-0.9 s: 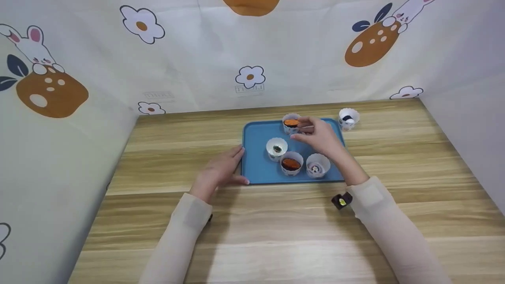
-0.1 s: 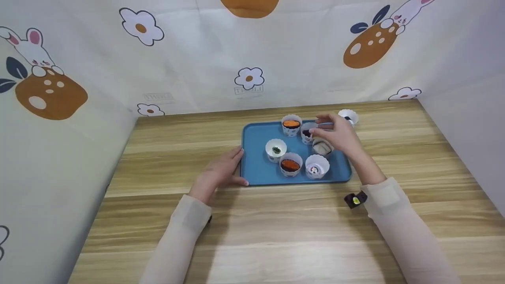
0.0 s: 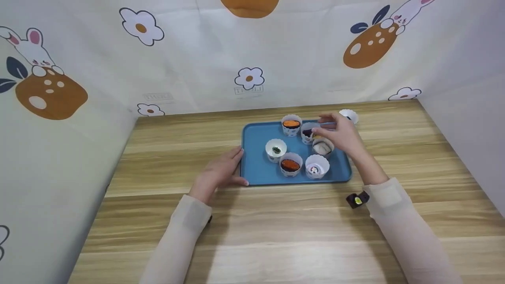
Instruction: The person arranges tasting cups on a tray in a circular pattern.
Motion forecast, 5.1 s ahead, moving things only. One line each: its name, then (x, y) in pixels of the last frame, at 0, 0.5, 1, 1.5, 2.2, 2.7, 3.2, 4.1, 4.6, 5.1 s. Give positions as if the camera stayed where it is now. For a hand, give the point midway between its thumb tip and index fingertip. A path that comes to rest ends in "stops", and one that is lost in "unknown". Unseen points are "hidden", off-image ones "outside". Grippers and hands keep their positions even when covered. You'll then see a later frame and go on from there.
right hand: (313, 125) (328, 119) (339, 116) (343, 114) (349, 107) (349, 107) (347, 112) (344, 119) (348, 117) (345, 111)

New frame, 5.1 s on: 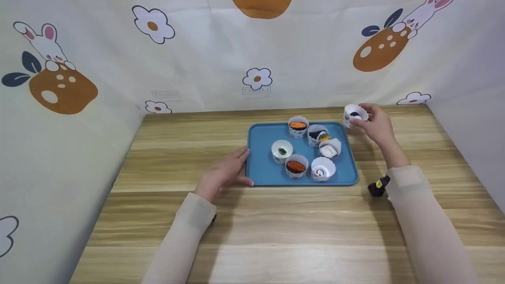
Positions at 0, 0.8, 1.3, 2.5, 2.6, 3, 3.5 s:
white paper cup with black-and-white sushi: (355, 116) (329, 114) (300, 122) (282, 134) stops
right hand: (353, 114) (325, 112) (297, 120) (278, 134) (279, 134) stops

